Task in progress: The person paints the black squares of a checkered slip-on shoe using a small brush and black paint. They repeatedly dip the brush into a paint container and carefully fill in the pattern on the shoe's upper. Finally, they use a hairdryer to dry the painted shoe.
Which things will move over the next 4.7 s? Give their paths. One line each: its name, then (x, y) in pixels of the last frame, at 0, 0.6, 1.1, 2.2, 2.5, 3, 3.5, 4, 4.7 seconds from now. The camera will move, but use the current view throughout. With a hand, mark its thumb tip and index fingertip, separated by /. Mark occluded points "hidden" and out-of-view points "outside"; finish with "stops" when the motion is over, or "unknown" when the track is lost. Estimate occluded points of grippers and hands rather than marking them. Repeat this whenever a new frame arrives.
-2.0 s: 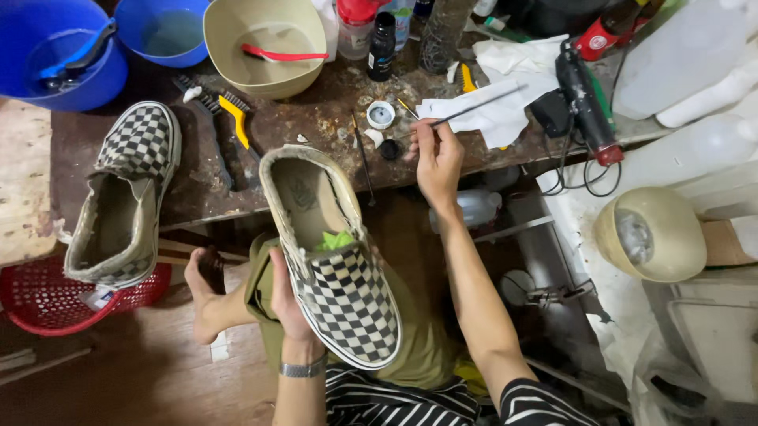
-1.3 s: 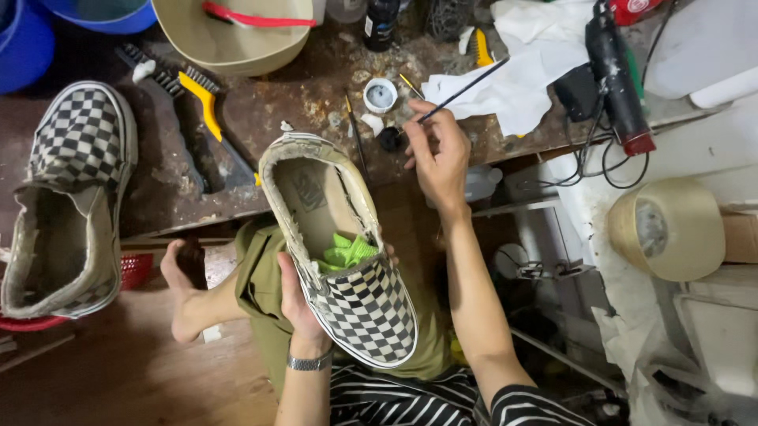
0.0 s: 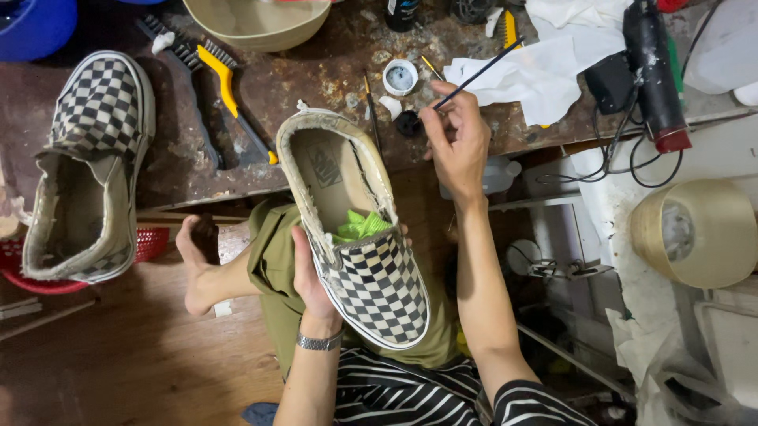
thin paintbrush with long dark blue handle: (471, 79) (546, 286) (516, 308) (506, 297) (503, 296) (503, 298) (503, 298) (505, 294) (506, 289)
left hand: (285, 230)/(330, 212) (300, 244)/(337, 208) (302, 248)/(328, 214) stops
right hand: (429, 117)/(437, 94) (479, 277)/(519, 271) (447, 287)/(486, 289) (437, 281)/(479, 280) (436, 282)/(478, 279) (434, 282)/(476, 279) (433, 282)/(476, 278) (439, 276)/(478, 277) (443, 274)/(484, 274)

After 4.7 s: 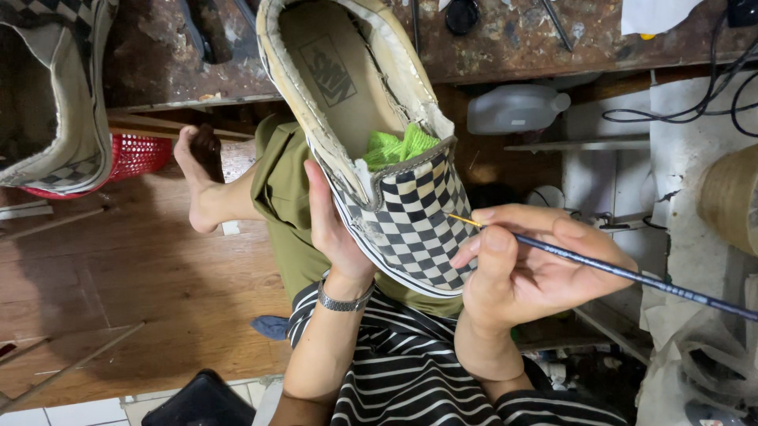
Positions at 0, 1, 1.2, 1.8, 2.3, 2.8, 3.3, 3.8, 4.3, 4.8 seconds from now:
checkered slip-on shoe stuffed with green cloth: (372, 153) (370, 152) (369, 152) (368, 151) (372, 149) (346, 185) (325, 186) (330, 196) (345, 217) (337, 220)
thin paintbrush with long dark blue handle: (602, 266) (602, 270) (603, 266) (606, 264) (636, 267) (645, 268) (599, 268) (604, 243) (614, 227) (606, 186)
left hand: (309, 180)/(334, 135) (310, 183)/(326, 142) (309, 184)/(325, 143) (308, 181)/(329, 139) (307, 177)/(331, 128) (284, 224)/(311, 169) (275, 210)/(285, 235) (208, 334)/(245, 270) (334, 235)/(377, 175) (320, 289)/(375, 198)
right hand: (508, 233)/(565, 239) (503, 234)/(560, 241) (505, 229)/(559, 240) (511, 227)/(569, 236) (575, 242)/(619, 241) (555, 245)/(590, 235) (503, 236)/(539, 234) (506, 222)/(537, 212) (499, 213)/(540, 206) (492, 190)/(528, 175)

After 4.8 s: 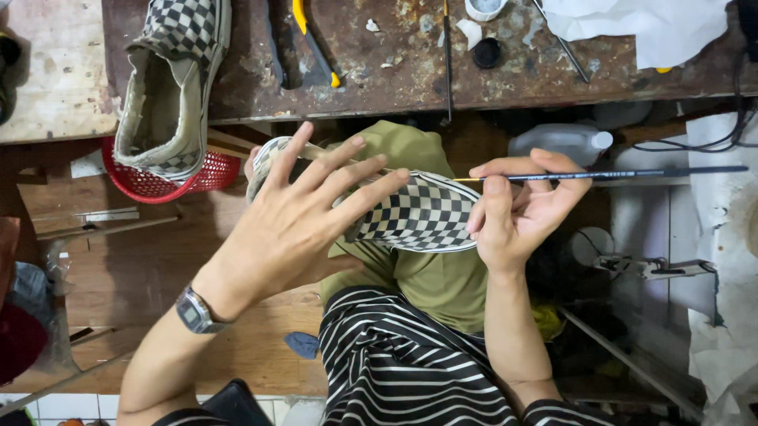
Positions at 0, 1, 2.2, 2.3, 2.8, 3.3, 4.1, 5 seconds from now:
checkered slip-on shoe stuffed with green cloth: (373, 204) (386, 199) (407, 201) (405, 204) (405, 202) (397, 201) stops
thin paintbrush with long dark blue handle: (600, 175) (664, 67) (592, 0) outside (674, 199) (645, 211) (633, 226) (629, 229)
left hand: (354, 268)/(404, 181) (373, 257)/(404, 112) (385, 258)/(441, 111) (384, 259)/(437, 112) (384, 260)/(442, 116) (380, 269)/(424, 103) stops
right hand: (502, 180)/(533, 168) (610, 72)/(646, 63) (521, 35)/(548, 11) (549, 31)/(578, 2) (534, 213)/(613, 184) (506, 227)/(574, 194) (494, 235)/(554, 203) (492, 230)/(554, 207)

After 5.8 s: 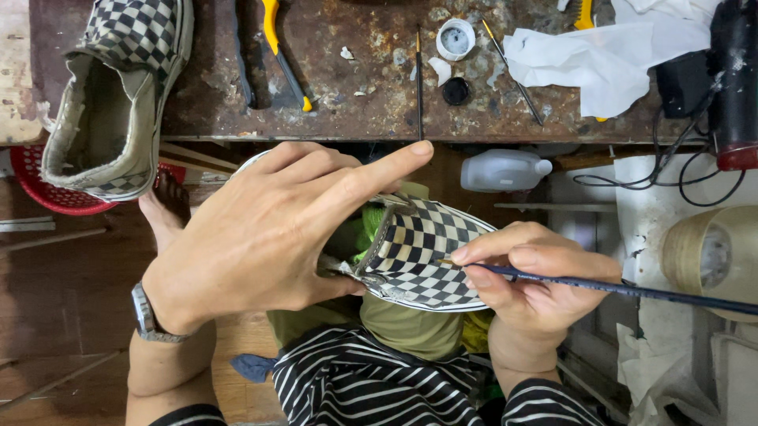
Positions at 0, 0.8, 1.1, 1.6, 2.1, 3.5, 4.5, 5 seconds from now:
thin paintbrush with long dark blue handle: (598, 285) (599, 288) (598, 287) (599, 286) (579, 59) (629, 291) (603, 322) (603, 324)
left hand: (361, 306)/(416, 153) (360, 308)/(414, 151) (360, 308)/(414, 151) (361, 306)/(416, 152) (358, 312)/(421, 152) (362, 296)/(430, 140) (355, 294)/(419, 133) (357, 296)/(418, 138)
right hand: (471, 275)/(530, 261) (476, 274)/(533, 264) (474, 278)/(533, 261) (477, 273)/(538, 260) (503, 85)/(530, 65) (534, 279)/(517, 274) (502, 291)/(486, 286) (498, 288)/(485, 285)

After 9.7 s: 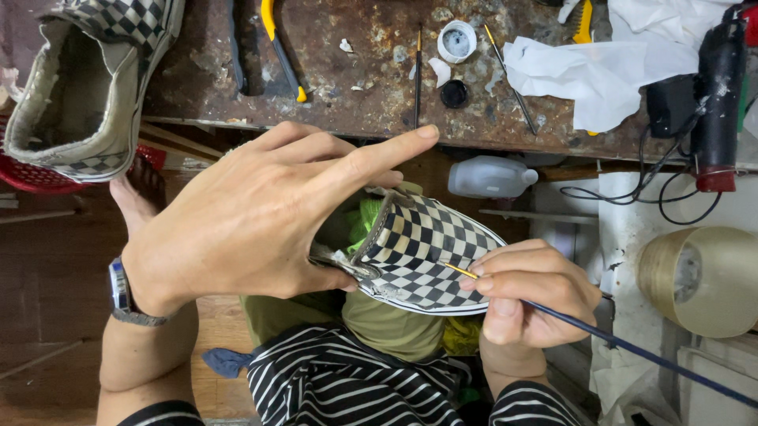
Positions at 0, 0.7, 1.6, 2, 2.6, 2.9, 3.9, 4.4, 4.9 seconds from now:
checkered slip-on shoe stuffed with green cloth: (373, 239) (374, 239) (393, 285) (363, 311) (362, 337) (369, 316) (376, 276) (364, 314) (341, 331)
thin paintbrush with long dark blue handle: (599, 334) (601, 334) (637, 239) (606, 208) (617, 197) (545, 102) (559, 86) (596, 270) (535, 275)
left hand: (344, 291)/(421, 142) (346, 295)/(420, 142) (345, 398)/(335, 195) (415, 134)/(468, 119) (359, 178)/(454, 208) (330, 209)/(429, 205) (328, 188)/(423, 186) (397, 198)/(443, 224) (405, 195)/(417, 245)
right hand: (501, 293)/(485, 291) (499, 291)/(477, 288) (561, 199)/(528, 194) (554, 187)/(520, 174) (604, 182)/(580, 162) (533, 106)/(516, 103) (501, 91)/(489, 95) (524, 284)/(491, 287) (452, 299)/(430, 306)

